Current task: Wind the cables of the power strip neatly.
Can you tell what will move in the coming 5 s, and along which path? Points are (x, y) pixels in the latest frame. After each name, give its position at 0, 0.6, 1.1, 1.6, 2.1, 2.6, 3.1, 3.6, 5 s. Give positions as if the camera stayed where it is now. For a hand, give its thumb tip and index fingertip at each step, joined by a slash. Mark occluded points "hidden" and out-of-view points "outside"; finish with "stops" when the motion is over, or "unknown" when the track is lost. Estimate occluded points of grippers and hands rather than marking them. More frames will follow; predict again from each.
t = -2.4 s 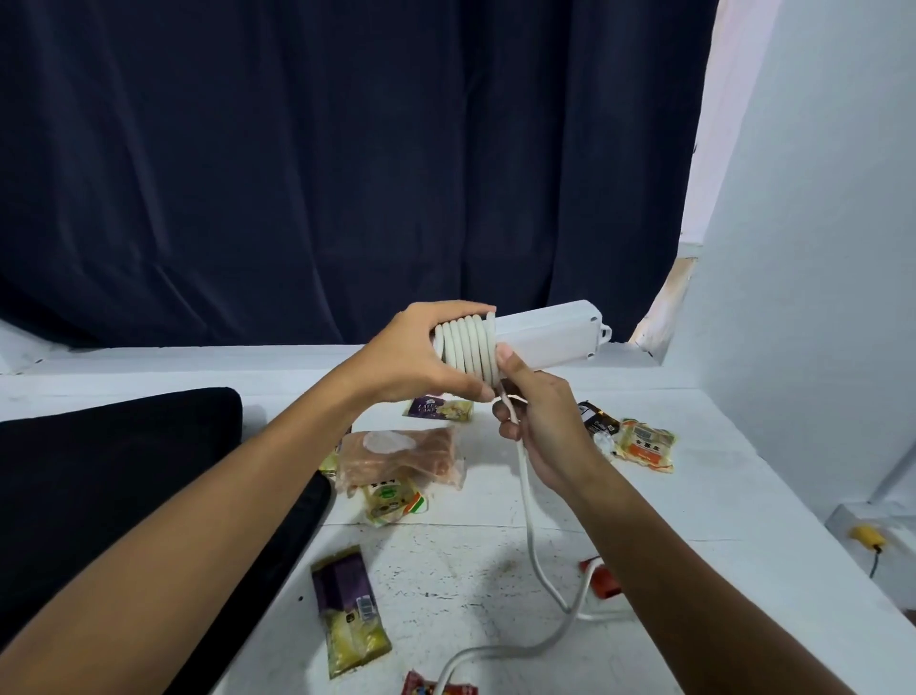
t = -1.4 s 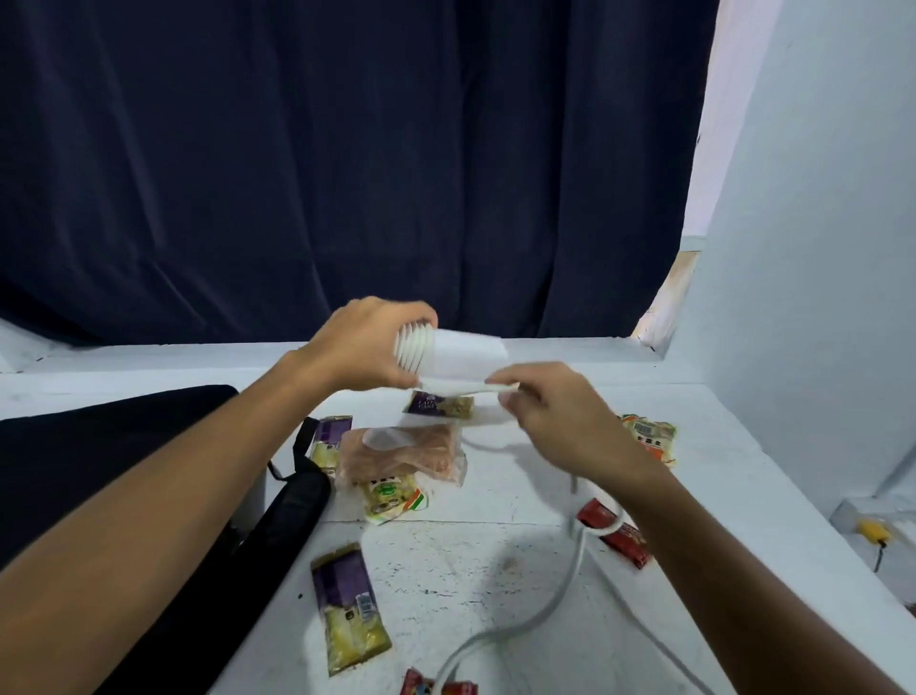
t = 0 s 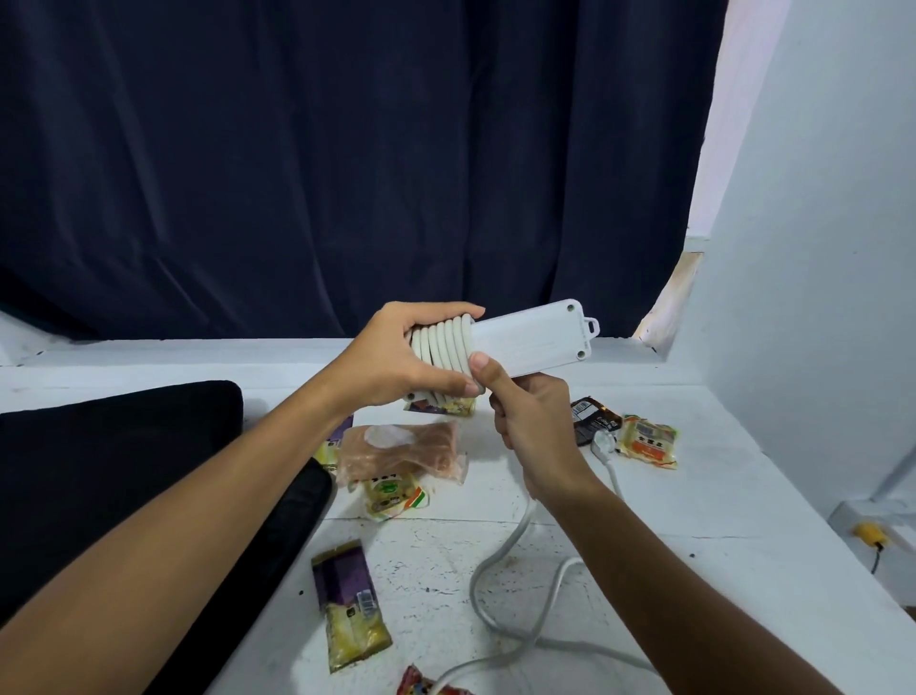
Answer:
white power strip with cable: (479, 348) (488, 339) (476, 320) (440, 398) (466, 400) (466, 385) (450, 384) (455, 380) (449, 429)
left hand: (480, 390)/(486, 314) (474, 384)/(470, 308) (477, 360)/(460, 309) (414, 434)/(431, 382) (438, 459)/(471, 374) (452, 434)/(468, 354) (445, 433)/(457, 355) (452, 430)/(463, 356) (437, 473)/(464, 445)
right hand: (476, 357)/(476, 373) (481, 341)/(501, 385) (503, 371)/(498, 392) (491, 379)/(487, 374) (496, 372)/(496, 374) (463, 394)/(457, 392) (452, 398)/(452, 405) (454, 390)/(456, 377) (477, 391)/(459, 386)

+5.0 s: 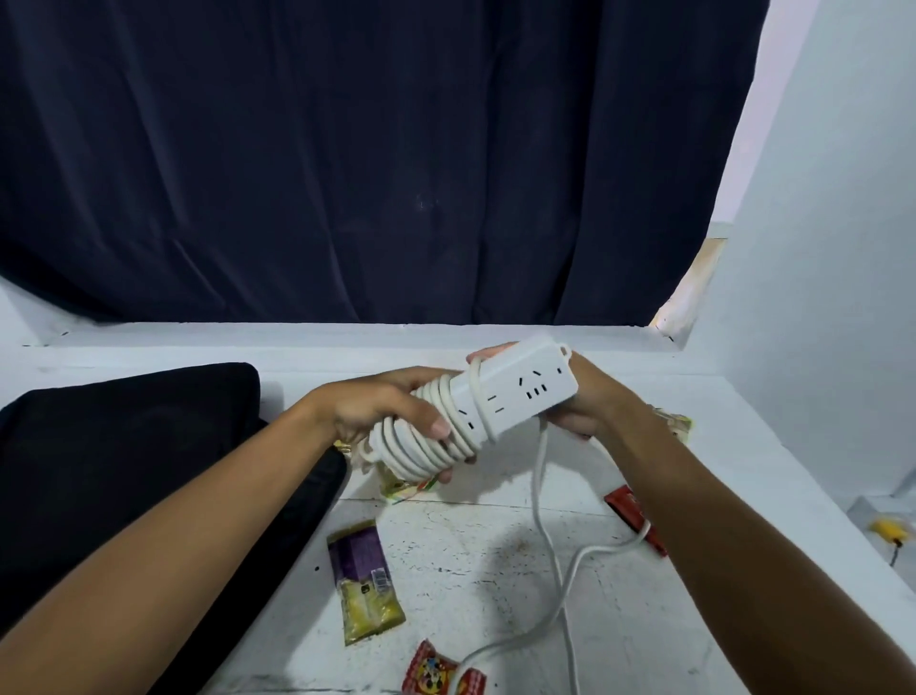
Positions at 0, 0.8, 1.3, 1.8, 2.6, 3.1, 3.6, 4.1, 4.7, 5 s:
white power strip with cable: (465, 411) (490, 370) (499, 379) (482, 363) (467, 357) (447, 353) (464, 415) (464, 364) (465, 368) (465, 371)
left hand: (453, 454)/(479, 429) (441, 356)/(444, 337) (471, 374)/(458, 328) (491, 402)/(498, 312) (468, 397)/(474, 347) (439, 391)/(451, 335) (445, 463)/(495, 397) (472, 398)/(496, 337) (485, 403)/(481, 357) (486, 403)/(475, 364)
right hand: (493, 375)/(475, 369) (526, 364)/(503, 368) (536, 366)/(511, 371) (502, 353)/(492, 399) (464, 350)/(488, 405) (477, 438)/(461, 425) (503, 380)/(503, 380) (468, 382)/(466, 373) (478, 357)/(482, 387) (478, 358)/(488, 399)

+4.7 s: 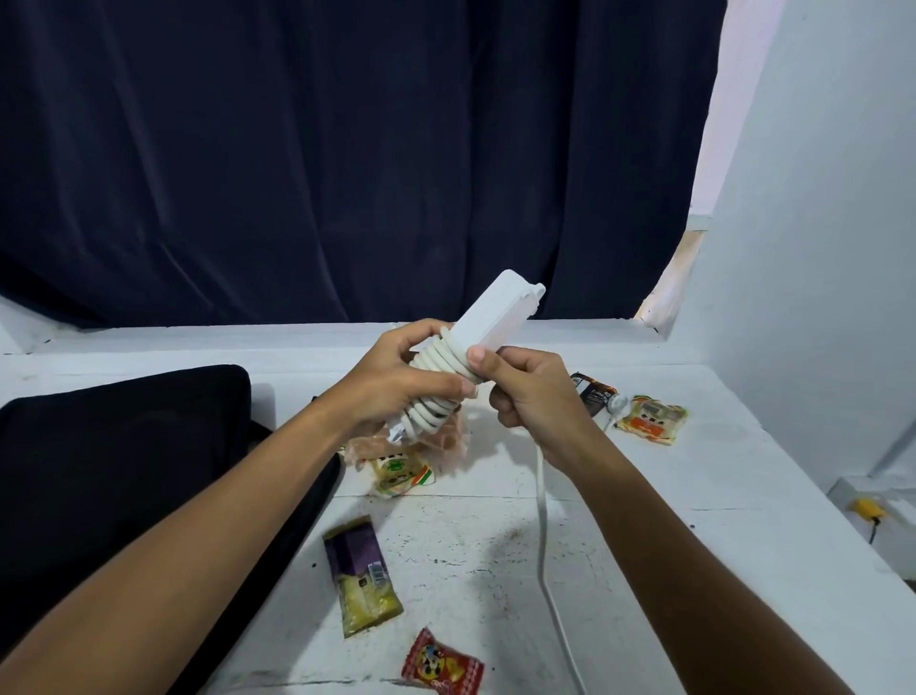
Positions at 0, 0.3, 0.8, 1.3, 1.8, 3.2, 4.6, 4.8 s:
white power strip with cable: (454, 361) (454, 364) (440, 380) (462, 399) (464, 375) (437, 441) (443, 406) (443, 415)
left hand: (474, 394)/(470, 350) (475, 394)/(463, 357) (450, 414)/(450, 353) (453, 440)/(496, 352) (461, 391)/(479, 339) (434, 479)/(464, 405) (452, 437)/(455, 368) (451, 446)/(457, 361)
right hand: (466, 350)/(471, 379) (466, 351)/(477, 390) (495, 388)/(478, 384) (506, 337)/(492, 336) (490, 377)/(475, 379) (492, 360)/(497, 359) (472, 409)/(460, 401) (473, 418)/(465, 398)

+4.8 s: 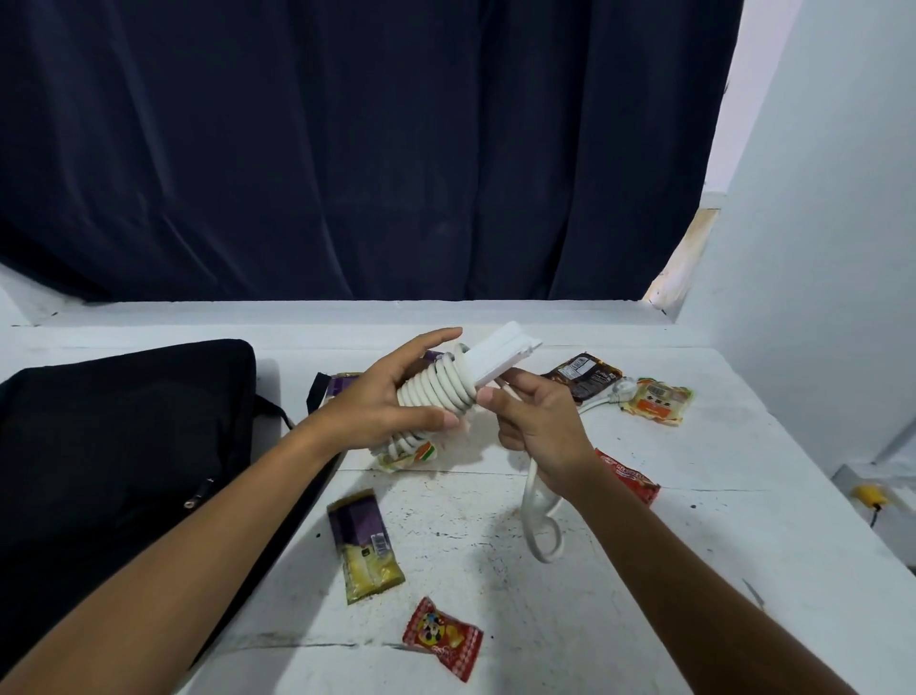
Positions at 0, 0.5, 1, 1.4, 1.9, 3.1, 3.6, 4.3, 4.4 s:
white power strip with cable: (447, 390) (445, 400) (441, 382) (410, 375) (451, 402) (418, 330) (442, 363) (448, 315) (446, 311)
left hand: (455, 420)/(462, 336) (453, 441)/(464, 363) (455, 413)/(451, 346) (438, 411)/(420, 332) (450, 440)/(470, 348) (432, 357)/(436, 299) (435, 395)/(471, 335) (450, 316)/(453, 259) (449, 314)/(448, 257)
right hand: (477, 392)/(470, 373) (464, 415)/(458, 403) (467, 385)/(472, 374) (471, 417)/(459, 402) (500, 353)/(485, 341) (475, 384)/(491, 392) (485, 328)/(483, 325) (491, 292)/(468, 276) (484, 271)/(462, 279)

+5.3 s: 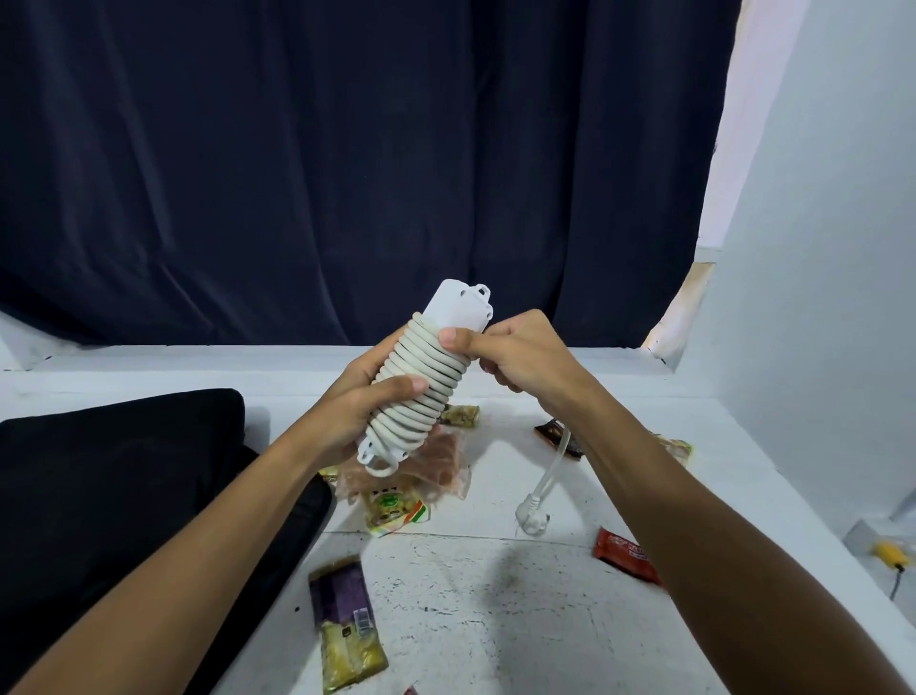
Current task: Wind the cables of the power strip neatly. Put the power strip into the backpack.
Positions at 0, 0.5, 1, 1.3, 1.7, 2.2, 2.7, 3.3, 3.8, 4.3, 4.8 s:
white power strip with cable: (424, 377) (399, 352) (402, 421) (426, 394) (431, 402) (439, 411) (442, 433) (387, 464) (236, 526) (36, 586) outside
black backpack: (114, 502) (114, 502) (114, 502) (114, 502) (114, 502) (114, 502) (114, 502) (114, 502) (114, 502) (114, 502) (32, 599)
left hand: (428, 386)/(441, 333) (421, 378)/(410, 296) (397, 461)/(465, 392) (410, 428)/(471, 370) (430, 415)/(463, 356) (446, 411)/(467, 364) (452, 425)/(460, 407) (396, 449)/(408, 440) (209, 524)/(283, 503) outside outside
right hand: (438, 332)/(485, 363) (492, 403)/(472, 396) (480, 407)/(484, 393) (489, 311)/(464, 311) (522, 373)/(508, 373) (481, 350)/(503, 399) (486, 435)/(506, 403) (367, 542)/(415, 446) (211, 617)/(229, 502) (29, 643)/(106, 571) outside/(43, 663)

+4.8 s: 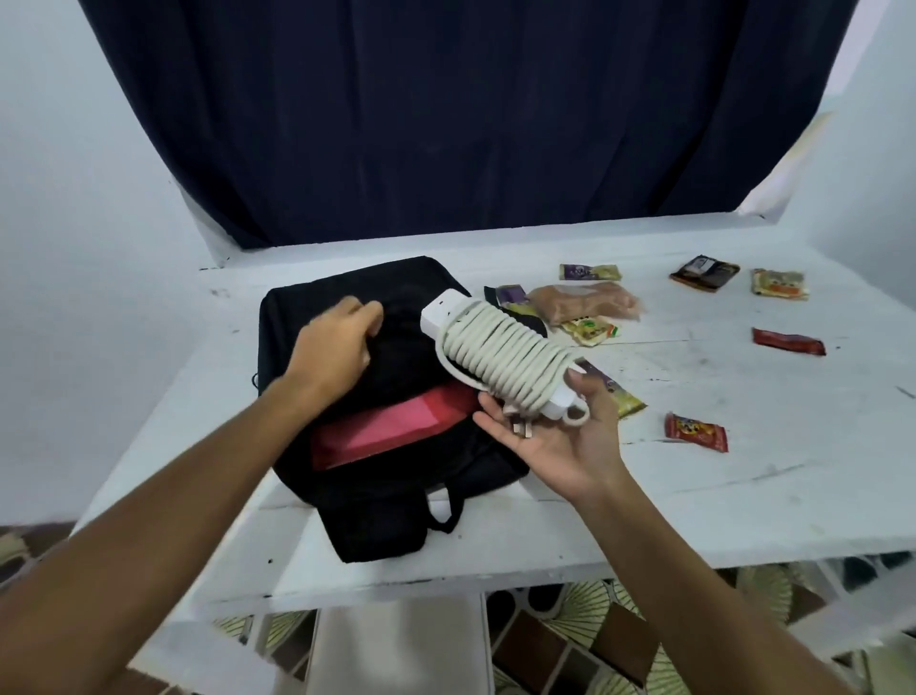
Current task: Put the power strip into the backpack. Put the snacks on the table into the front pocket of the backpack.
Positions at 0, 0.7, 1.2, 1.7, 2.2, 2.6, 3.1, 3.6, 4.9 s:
white power strip with cable: (502, 357) (451, 351) (412, 353) (316, 319) (314, 363) (316, 372) (314, 366) hidden hidden
black backpack: (389, 387) (394, 379) (373, 379) (370, 366) (370, 371) (373, 372) (378, 380) (365, 375) (572, 357)
left hand: (354, 338)/(371, 332) (386, 408)/(343, 363) (352, 302)/(317, 307) (353, 239)/(317, 253) (353, 261)/(320, 279) (353, 276)/(320, 296) (357, 301)/(325, 321) (302, 338)/(286, 336) (422, 399)/(357, 388)
right hand: (554, 382)/(513, 366) (482, 352)/(467, 363) (448, 352)/(427, 359) (312, 338)/(320, 304) (317, 383)/(302, 337) (336, 395)/(311, 353) (417, 292)/(416, 261) (477, 400)/(474, 398) (543, 333)/(541, 327)

